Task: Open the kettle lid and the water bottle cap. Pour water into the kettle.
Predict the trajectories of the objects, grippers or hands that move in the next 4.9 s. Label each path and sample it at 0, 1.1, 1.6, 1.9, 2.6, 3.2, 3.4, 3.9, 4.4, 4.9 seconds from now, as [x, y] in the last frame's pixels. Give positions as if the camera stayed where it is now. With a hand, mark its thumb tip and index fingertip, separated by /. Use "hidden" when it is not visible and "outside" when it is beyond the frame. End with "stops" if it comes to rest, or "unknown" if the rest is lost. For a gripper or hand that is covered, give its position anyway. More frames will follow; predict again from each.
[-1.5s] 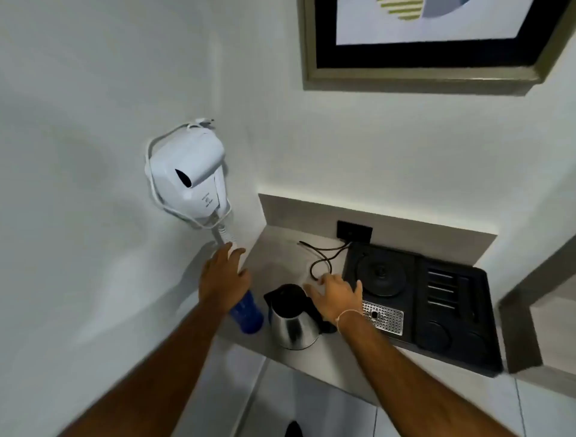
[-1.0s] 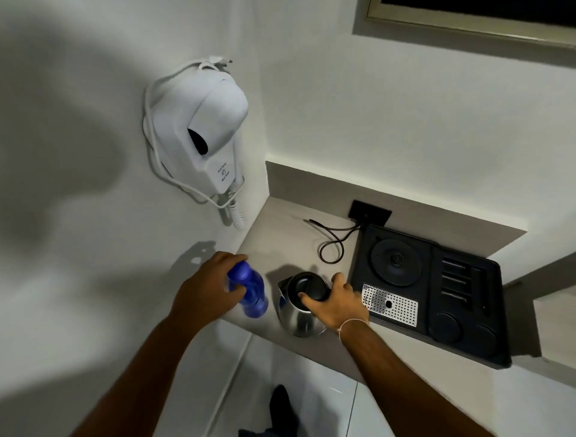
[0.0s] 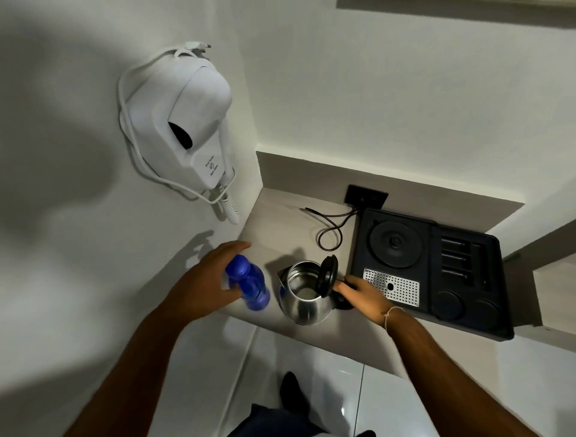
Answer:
blue water bottle: [251, 286] [251, 286] [251, 286] [251, 286] [247, 284] [259, 294] [259, 295] [256, 295] stops
blue bottle cap: [238, 267] [204, 289] [229, 301] [227, 301] hidden hidden hidden hidden hidden hidden
left hand: [244, 291]/[251, 249] [216, 299]/[206, 286] [241, 311]/[229, 295] [256, 314]/[221, 278] [266, 303]/[251, 283] [275, 314]/[267, 284] [272, 311]/[262, 290] [266, 316]/[250, 289] [264, 317]/[247, 279] [262, 315]/[245, 274]
right hand: [328, 282]/[330, 293] [332, 285]/[335, 300] [331, 286]/[335, 299] [332, 283]/[339, 300] [332, 285]/[341, 301] stops

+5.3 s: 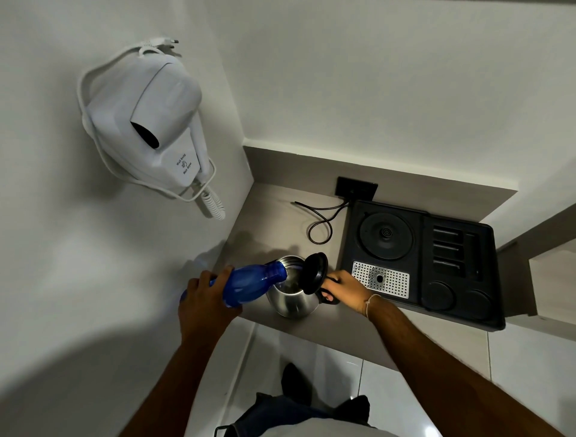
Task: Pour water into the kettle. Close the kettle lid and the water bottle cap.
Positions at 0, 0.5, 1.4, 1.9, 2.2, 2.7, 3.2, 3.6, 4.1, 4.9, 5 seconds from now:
blue water bottle: [240, 285] [238, 282] [237, 281] [233, 273] [233, 272] [231, 274] [231, 276] [228, 274] [228, 273] [236, 274] [236, 274]
left hand: [244, 310]/[228, 269] [237, 314]/[226, 272] [238, 308]/[225, 268] [244, 293]/[221, 270] [247, 287]/[228, 271] [253, 289]/[233, 266] [256, 290]/[231, 263] [255, 290]/[230, 262] [250, 297]/[231, 263] [201, 271]/[186, 258] [207, 265]/[191, 247]
right hand: [315, 282]/[327, 296] [313, 280]/[325, 297] [313, 281]/[325, 296] [300, 272]/[318, 296] [282, 272]/[306, 288] [280, 276]/[307, 280] [281, 276]/[310, 285] [282, 276]/[309, 288] [284, 274]/[310, 290] [300, 276]/[316, 295] [300, 276]/[316, 295]

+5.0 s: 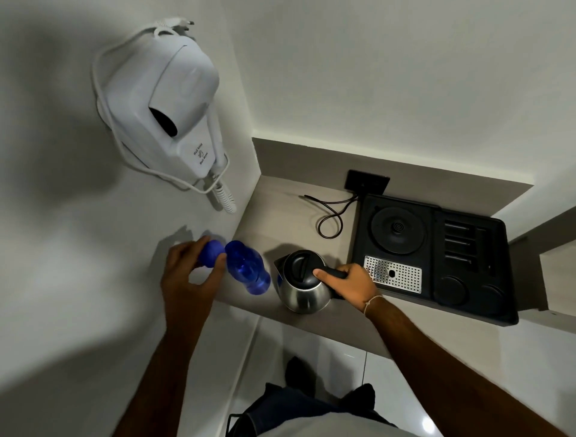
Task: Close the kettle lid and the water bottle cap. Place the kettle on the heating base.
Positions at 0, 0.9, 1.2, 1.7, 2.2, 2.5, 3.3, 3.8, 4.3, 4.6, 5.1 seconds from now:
steel kettle with black lid: [303, 282] [305, 282] [306, 281] [305, 281] [305, 281] [306, 281] [357, 221] [426, 194] [410, 210] [411, 213] [412, 215]
blue bottle cap: [212, 253] [235, 250] [233, 250] [237, 245] [233, 245] [233, 247] stops
left hand: [222, 259]/[205, 240] [238, 263]/[246, 232] [251, 262]/[240, 225] [252, 247]/[247, 223] [247, 238]/[228, 238] [257, 251]/[269, 214] [312, 173]/[299, 135] [370, 174]/[368, 138] [371, 195]/[373, 162] [372, 193]/[373, 161] [372, 197]/[375, 167]
right hand: [316, 270]/[331, 289] [318, 271]/[329, 286] [318, 271]/[331, 287] [315, 271]/[331, 288] [317, 272]/[332, 288] [317, 272]/[333, 290] [388, 198]/[408, 231] [464, 163]/[480, 195] [438, 183]/[453, 210] [438, 182]/[453, 210] [442, 187]/[457, 214]

